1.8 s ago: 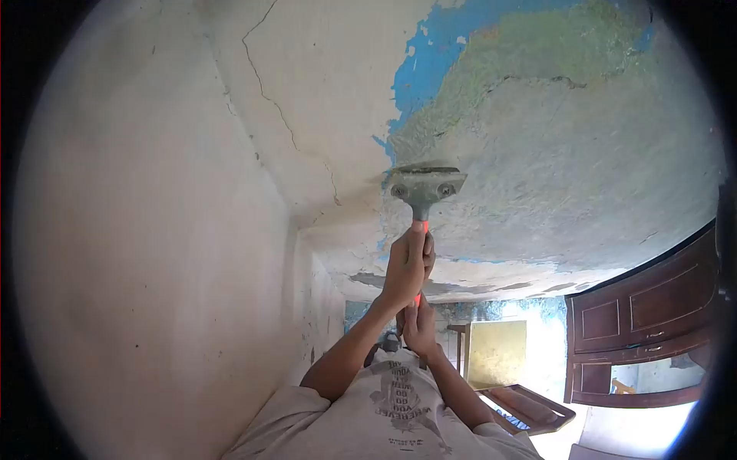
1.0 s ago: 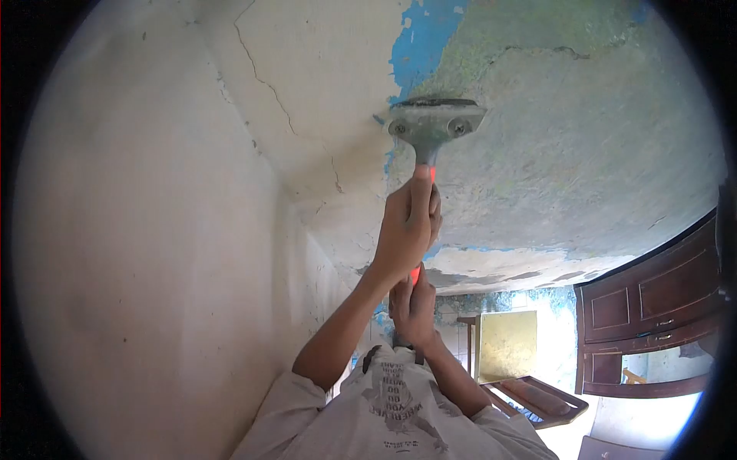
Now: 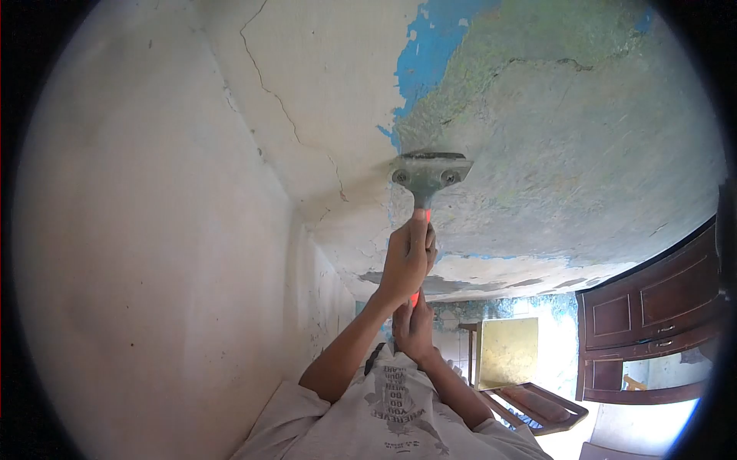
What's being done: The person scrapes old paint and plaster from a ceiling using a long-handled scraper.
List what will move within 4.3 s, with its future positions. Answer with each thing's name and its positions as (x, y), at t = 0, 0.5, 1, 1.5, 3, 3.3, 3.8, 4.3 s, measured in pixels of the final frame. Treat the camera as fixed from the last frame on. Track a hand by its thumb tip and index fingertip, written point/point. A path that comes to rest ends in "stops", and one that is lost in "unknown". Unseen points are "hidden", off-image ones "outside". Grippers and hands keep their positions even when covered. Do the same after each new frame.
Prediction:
metal paint scraper with orange and black handle: (425, 215) (428, 193) (429, 215) (426, 212) (428, 208) (429, 201) (427, 215) (431, 197)
left hand: (417, 207)/(422, 246) (418, 187)/(425, 232) (420, 207)/(426, 247) (420, 207)/(426, 247) (420, 203)/(428, 244) (419, 197)/(428, 240) (421, 209)/(426, 250) (423, 190)/(430, 236)

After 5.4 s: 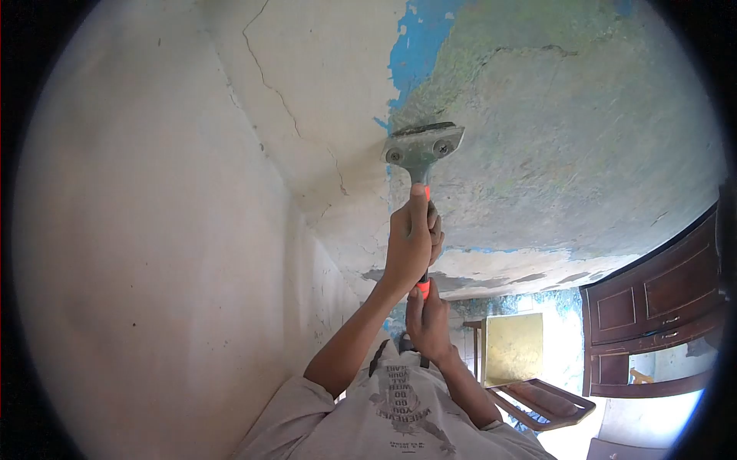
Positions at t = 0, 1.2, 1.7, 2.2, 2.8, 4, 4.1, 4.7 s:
metal paint scraper with orange and black handle: (424, 192) (425, 198) (428, 182) (426, 192) (426, 185) (431, 175) (430, 164) (427, 173)
left hand: (416, 186)/(425, 230) (417, 189)/(426, 231) (419, 173)/(428, 221) (418, 183)/(427, 226) (420, 174)/(425, 221) (428, 169)/(438, 209) (430, 165)/(445, 195) (425, 170)/(433, 208)
right hand: (410, 290)/(415, 292) (416, 291)/(419, 289) (415, 287)/(421, 286) (414, 289)/(419, 289) (409, 286)/(408, 295) (417, 293)/(400, 294) (418, 287)/(401, 288) (401, 294)/(397, 288)

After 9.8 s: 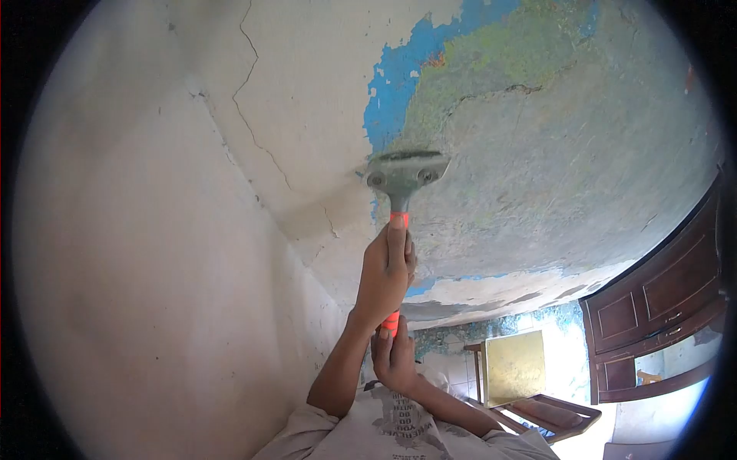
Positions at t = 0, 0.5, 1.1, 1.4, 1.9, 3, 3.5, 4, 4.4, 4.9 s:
metal paint scraper with orange and black handle: (400, 220) (405, 217) (405, 221) (407, 217) (412, 206) (423, 186) (416, 214) (421, 202) (415, 207) (415, 203)
left hand: (395, 223)/(404, 257) (403, 208)/(409, 249) (406, 219)/(413, 255) (407, 214)/(416, 251) (411, 207)/(417, 246) (424, 192)/(429, 236) (417, 211)/(424, 250) (423, 202)/(427, 243) (414, 208)/(420, 248) (416, 202)/(423, 243)
right hand: (378, 333)/(380, 328) (385, 327)/(386, 323) (385, 330)/(384, 322) (386, 327)/(385, 322) (392, 327)/(389, 323) (398, 321)/(393, 320) (395, 332)/(393, 329) stops

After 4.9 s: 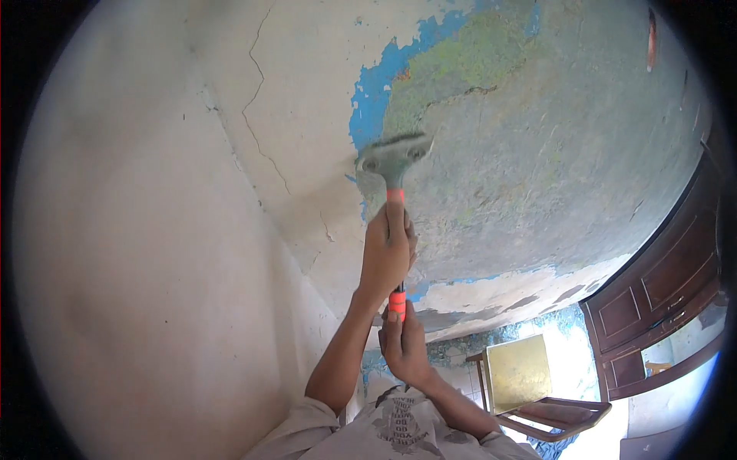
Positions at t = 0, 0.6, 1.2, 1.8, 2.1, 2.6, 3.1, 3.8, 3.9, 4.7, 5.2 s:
metal paint scraper with orange and black handle: (396, 197) (400, 203) (409, 190) (409, 180) (402, 190) (405, 188) (404, 202) (395, 198) (398, 191) stops
left hand: (395, 192)/(405, 229) (399, 199)/(410, 233) (410, 189)/(419, 227) (413, 178)/(418, 216) (403, 188)/(412, 226) (404, 189)/(414, 226) (405, 194)/(414, 230) (396, 192)/(404, 228) stops
right hand: (390, 316)/(385, 318) (396, 315)/(391, 319) (407, 310)/(401, 316) (401, 306)/(401, 310) (396, 316)/(398, 318) (396, 312)/(398, 314) (395, 314)/(400, 316) (385, 320)/(390, 318) stops

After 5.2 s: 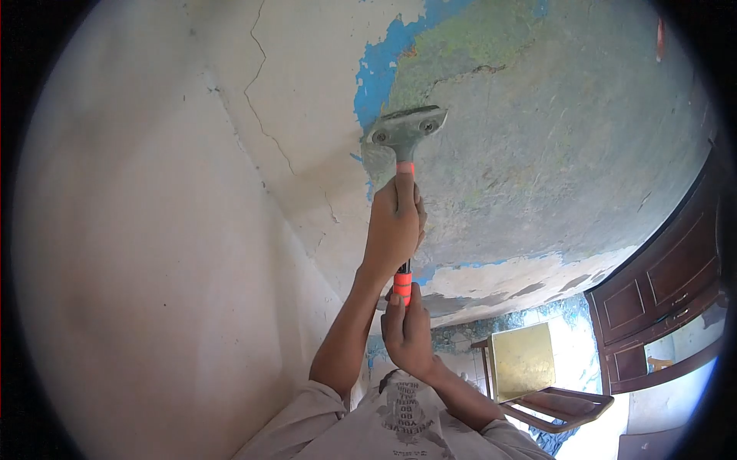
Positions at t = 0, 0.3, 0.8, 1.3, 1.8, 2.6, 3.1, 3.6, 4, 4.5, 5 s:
metal paint scraper with orange and black handle: (405, 168) (409, 167) (403, 175) (407, 167) (404, 180) (403, 167) (402, 170) (400, 183) (402, 178) (399, 175) (402, 183)

